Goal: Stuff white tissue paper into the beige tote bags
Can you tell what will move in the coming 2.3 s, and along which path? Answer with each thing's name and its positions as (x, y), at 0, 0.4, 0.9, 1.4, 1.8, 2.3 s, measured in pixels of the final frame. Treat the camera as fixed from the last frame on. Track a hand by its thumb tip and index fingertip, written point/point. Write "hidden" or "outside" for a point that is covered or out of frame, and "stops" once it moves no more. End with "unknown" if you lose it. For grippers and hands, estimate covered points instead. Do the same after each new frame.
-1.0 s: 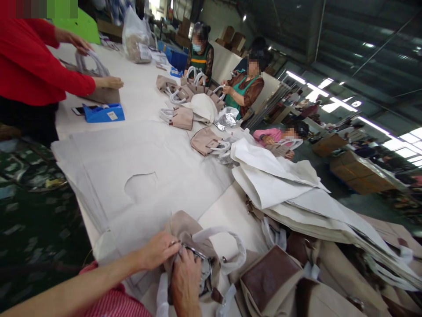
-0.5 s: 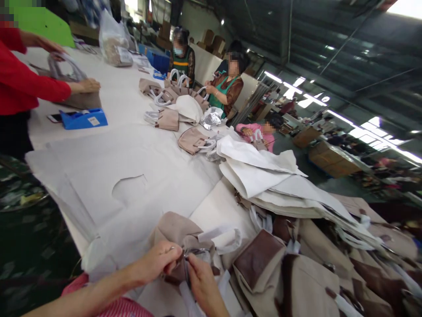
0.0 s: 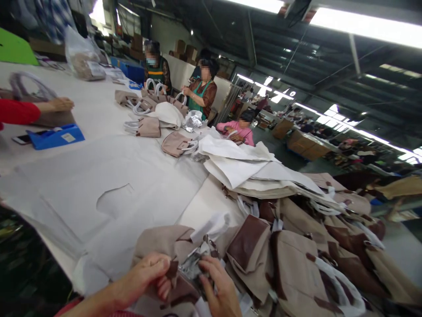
beige tote bag with wrapped handles: (173, 264) (163, 263) (161, 261) (161, 255) (163, 261) (161, 263)
crumpled white tissue paper: (192, 263) (171, 264) hidden hidden hidden hidden
left hand: (169, 257)/(159, 278) (151, 256)/(143, 277) (150, 249)/(143, 275) (146, 249)/(139, 275) (158, 256)/(152, 285) (161, 260)/(151, 289)
right hand: (202, 276)/(194, 268) (185, 262)/(180, 259) (169, 261)/(169, 270) (157, 259)/(150, 275) (171, 278)/(170, 260) (173, 276)/(171, 279)

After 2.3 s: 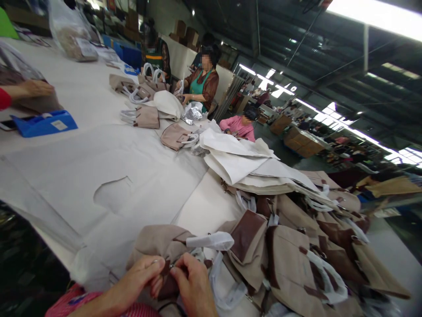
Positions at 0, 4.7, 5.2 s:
beige tote bag with wrapped handles: (165, 260) (173, 239) (172, 243)
left hand: (165, 258)/(155, 286) (169, 206)/(166, 210) (155, 203)/(155, 203)
right hand: (177, 272)/(174, 275) (189, 251)/(186, 254) (188, 275)/(201, 234)

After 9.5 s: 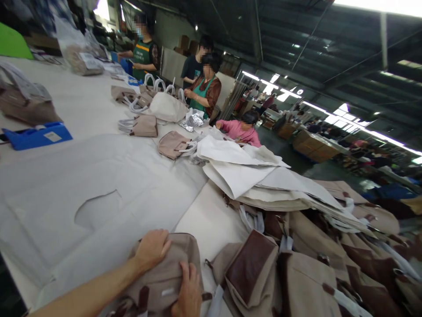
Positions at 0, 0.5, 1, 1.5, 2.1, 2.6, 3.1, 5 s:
beige tote bag with wrapped handles: (162, 277) (164, 281) (163, 297) (153, 311) (154, 315) outside outside (146, 314)
left hand: (171, 235)/(168, 233) outside/(176, 307) (160, 282)/(166, 284) (146, 283)/(154, 294) (148, 297)/(156, 307) (152, 298)/(159, 311) (151, 297)/(159, 310) (157, 293)/outside
right hand: (185, 300)/(181, 260) (197, 316)/outside (223, 302)/(206, 290) (203, 306)/(202, 289) (199, 303)/(198, 300) (205, 308)/(197, 303) (199, 303)/(201, 303) outside/(162, 314)

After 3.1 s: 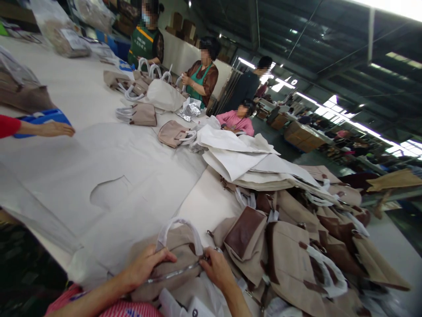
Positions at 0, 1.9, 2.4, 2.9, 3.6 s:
beige tote bag with wrapped handles: (168, 269) (165, 264) (174, 262) (172, 266) (176, 272)
left hand: (170, 250)/(176, 260) (176, 245)/(165, 266) (174, 223)/(163, 239) (156, 291)/(176, 290) (157, 269)/(158, 263)
right hand: (204, 259)/(205, 260) (183, 279)/(176, 268) (184, 258)/(189, 258) unknown

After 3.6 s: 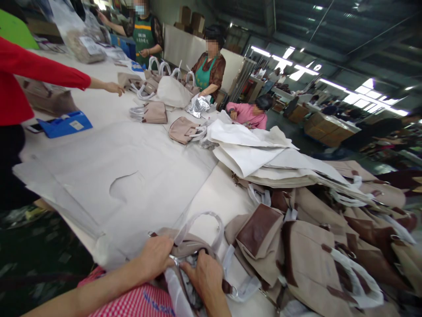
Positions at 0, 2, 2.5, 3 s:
crumpled white tissue paper: hidden (205, 284) (200, 290) (190, 288)
right hand: (185, 261)/(199, 259) (216, 300)/(212, 292) (217, 311)/(203, 284) (191, 309)/(187, 285)

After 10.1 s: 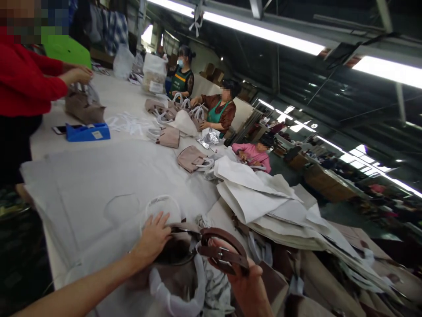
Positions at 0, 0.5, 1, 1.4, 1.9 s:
beige tote bag with wrapped handles: (170, 264) (166, 246) (165, 261) (172, 257) hidden
coiled brown leather strap: (223, 252) (181, 266) (177, 273) (182, 248) hidden
left hand: (169, 234)/(170, 236) (172, 222)/(167, 236) (169, 233)/(167, 239) (173, 230)/(171, 238) unknown
right hand: (241, 254)/(219, 250) (186, 280)/(198, 284) (182, 284)/(188, 296) (178, 271)/(185, 266) unknown

